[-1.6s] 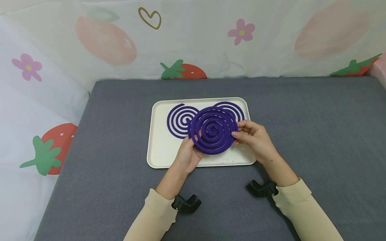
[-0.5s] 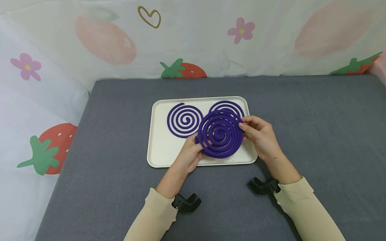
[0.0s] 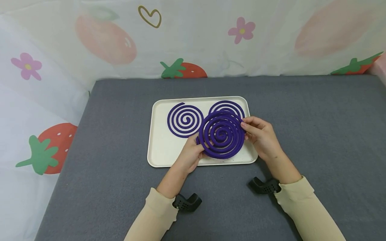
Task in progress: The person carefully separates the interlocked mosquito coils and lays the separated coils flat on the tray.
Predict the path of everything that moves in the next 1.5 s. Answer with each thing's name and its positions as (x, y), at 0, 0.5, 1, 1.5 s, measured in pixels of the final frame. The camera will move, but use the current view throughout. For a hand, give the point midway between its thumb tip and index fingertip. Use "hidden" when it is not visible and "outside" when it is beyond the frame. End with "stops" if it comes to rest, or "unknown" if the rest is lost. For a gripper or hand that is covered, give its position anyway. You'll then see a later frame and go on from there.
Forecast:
purple spiral mosquito coil: (220, 135) (220, 136) (210, 128) hidden
purple spiral mosquito coil: (222, 135) (222, 137) (211, 126) hidden
left hand: (210, 138) (208, 136) (201, 131) unknown
right hand: (236, 123) (234, 124) (231, 129) unknown

